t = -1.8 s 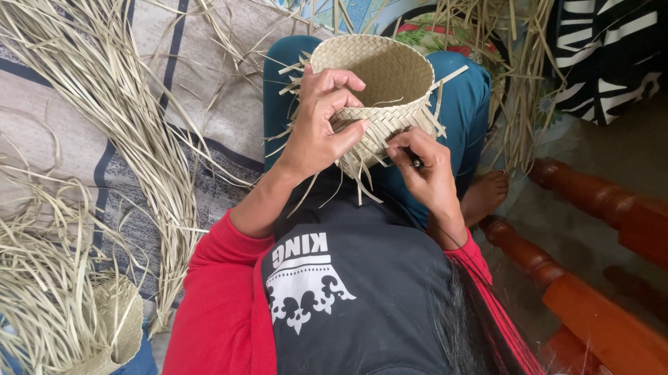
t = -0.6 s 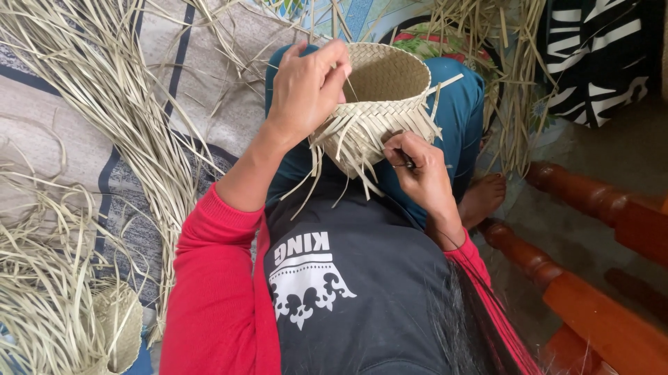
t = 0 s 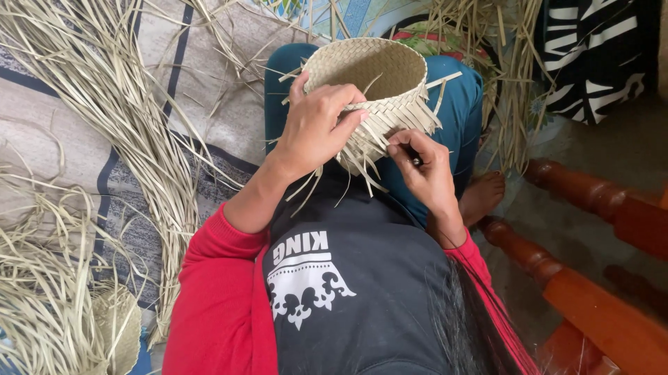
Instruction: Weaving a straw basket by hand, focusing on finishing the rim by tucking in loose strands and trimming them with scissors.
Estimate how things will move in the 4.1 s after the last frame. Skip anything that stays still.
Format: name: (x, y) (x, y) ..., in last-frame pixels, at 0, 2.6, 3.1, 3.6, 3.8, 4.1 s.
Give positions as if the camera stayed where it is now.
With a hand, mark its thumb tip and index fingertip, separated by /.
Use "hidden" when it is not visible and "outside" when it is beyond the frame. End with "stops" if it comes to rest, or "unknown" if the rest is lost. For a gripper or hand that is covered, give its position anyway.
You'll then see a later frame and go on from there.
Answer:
woven straw basket: (369, 98) (410, 113) (422, 109) stops
left hand: (362, 113)/(359, 109) (391, 151)/(401, 146) (398, 153)/(412, 146) (399, 158)/(408, 158) (400, 160)/(408, 161) (400, 166)/(399, 175)
right hand: (392, 153)/(392, 147) (580, 222)/(580, 210) (490, 224)/(509, 210) (472, 216)/(486, 204) stops

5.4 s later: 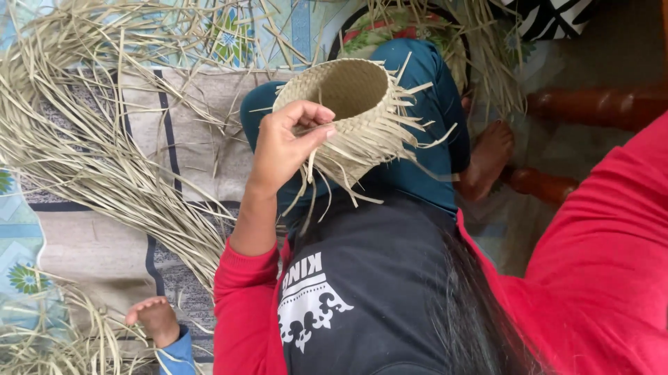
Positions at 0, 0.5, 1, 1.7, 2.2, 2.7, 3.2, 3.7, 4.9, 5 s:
woven straw basket: (342, 115) (332, 124) (332, 124) (332, 102) (301, 119) (328, 125) (305, 122) (317, 132) (315, 121) (314, 120)
thin black hairpin tool: hidden hidden hidden (447, 93) (434, 120) hidden hidden hidden hidden hidden
left hand: (336, 132)/(332, 118) (354, 164)/(361, 134) (359, 28)/(349, 18) (356, 165)/(356, 168) (350, 144)/(342, 138) (348, 157)/(318, 157) (296, 165)/(287, 114) (310, 144)/(308, 142) (310, 133)/(312, 145) (310, 136)/(309, 129)

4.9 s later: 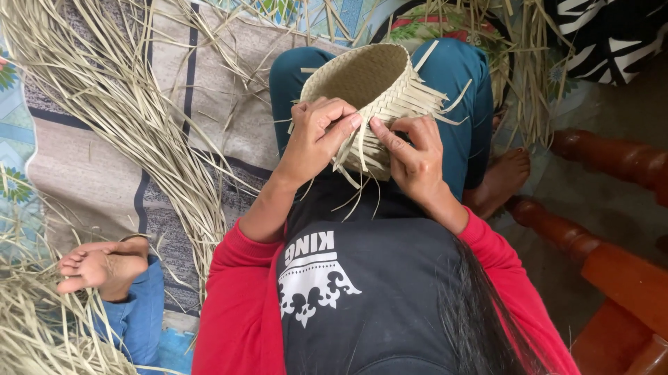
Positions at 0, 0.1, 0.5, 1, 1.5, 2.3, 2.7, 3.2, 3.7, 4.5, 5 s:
woven straw basket: (367, 104) (368, 103) (365, 92) (355, 96) (351, 96) (359, 97) (359, 97) (357, 98) (361, 109) (392, 79) (399, 69)
thin black hairpin tool: hidden hidden hidden hidden hidden hidden hidden hidden (367, 144) (385, 149) (398, 151)
left hand: (360, 115)/(357, 128) (360, 118)/(361, 111) (368, 140)/(373, 136) (367, 138)/(364, 140) (365, 137)/(368, 133) (335, 129)/(330, 139) (334, 129)/(331, 137) (336, 137)/(333, 140) (347, 144)/(342, 121) (387, 124)/(380, 125) (397, 132)/(392, 138)
right hand: (388, 132)/(368, 119) (389, 131)/(369, 118) (387, 124)/(374, 105) (374, 131)/(364, 120) (381, 129)/(369, 123) (367, 135)/(372, 132) (369, 135)/(372, 134) (373, 137)/(367, 135) (387, 143)/(376, 149) (388, 148)/(391, 141) (414, 137)/(407, 137)

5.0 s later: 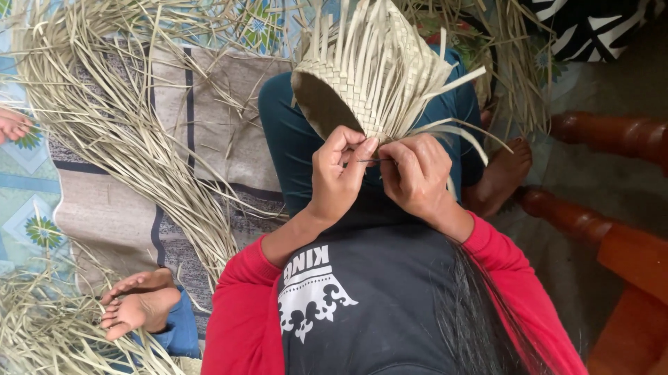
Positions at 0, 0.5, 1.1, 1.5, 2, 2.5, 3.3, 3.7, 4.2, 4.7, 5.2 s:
woven straw basket: (363, 81) (354, 80) (366, 87) (342, 92) (341, 92) (340, 95) (337, 95) (336, 94) (327, 94) (322, 95) (319, 94)
thin black hairpin tool: (373, 159) (381, 153) (365, 152) (395, 119) (369, 105) (359, 133) (367, 131) (374, 130) (364, 125) (359, 121) (359, 123)
left hand: (373, 141)/(371, 146) (378, 145)/(373, 143) (373, 134)/(371, 136) (361, 122)/(356, 123) (370, 134)/(357, 116) (349, 134)/(347, 134) (348, 133)/(344, 117) (333, 129)/(330, 112) (325, 129)/(314, 120) stops
right hand: (386, 143)/(379, 144) (390, 137)/(387, 140) (375, 143)/(377, 143) (384, 121)/(389, 111) (359, 118)/(367, 117) (356, 133)/(362, 138) (358, 133)/(369, 142) (364, 137)/(370, 136) (348, 134)/(360, 128) (346, 129)/(356, 130) (346, 131)/(357, 132)

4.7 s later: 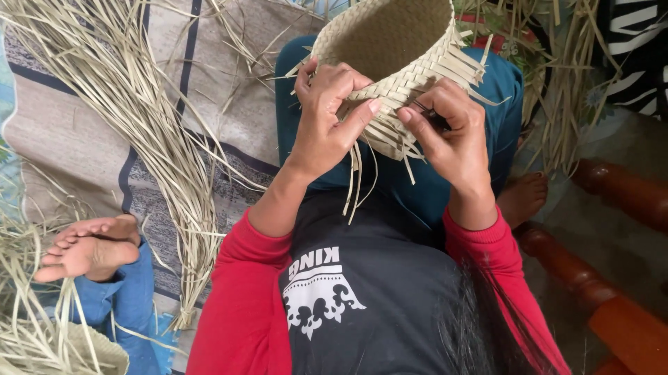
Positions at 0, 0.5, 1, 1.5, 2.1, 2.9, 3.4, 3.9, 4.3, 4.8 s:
woven straw basket: (388, 68) (387, 66) (389, 65) (390, 65) (393, 62) (396, 59) (395, 57) (395, 55) stops
thin black hairpin tool: (420, 108) (420, 111) (421, 114) (421, 115) (426, 105) (431, 104) (430, 107) (430, 113) (432, 102) (430, 88)
left hand: (378, 104)/(373, 99) (378, 110)/(373, 99) (376, 112)/(370, 109) (379, 109)/(373, 111) (378, 110)/(373, 102) (378, 101)/(379, 101) (389, 97)/(385, 96) (387, 95)/(382, 94) (386, 92)/(380, 96) (383, 89)/(378, 88)
right hand: (401, 113)/(414, 118) (401, 116)/(414, 121) (402, 120)/(412, 124) (403, 119)/(416, 125) (416, 111)/(422, 112) (419, 102)/(423, 110) (417, 103)/(422, 114) (416, 111)/(418, 119) (422, 104)/(424, 108) (424, 91)/(426, 100)

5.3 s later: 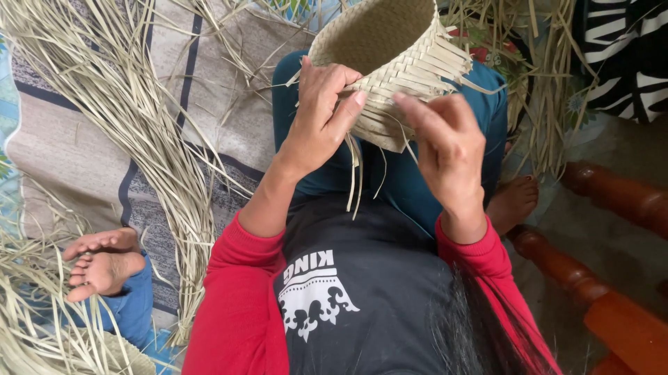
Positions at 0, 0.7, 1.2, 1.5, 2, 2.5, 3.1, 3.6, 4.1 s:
woven straw basket: (380, 65) (377, 88) (379, 87) (375, 87) (379, 75) (382, 78) (381, 70) (379, 72) (377, 78)
left hand: (361, 99)/(363, 86) (364, 98)/(370, 109) (375, 92)/(372, 108) (372, 100)/(372, 111) (367, 105)/(374, 103) (352, 118)/(353, 110) (374, 119)/(379, 104) (375, 112)/(378, 112) (345, 105)/(341, 119)
right hand: (413, 120)/(398, 98) (415, 118)/(385, 104) (419, 119)/(384, 107) (401, 114)/(379, 109) (402, 112)/(381, 101) (396, 114)/(375, 106) (382, 118)/(380, 103) (387, 112)/(383, 109) (378, 114)/(386, 105)

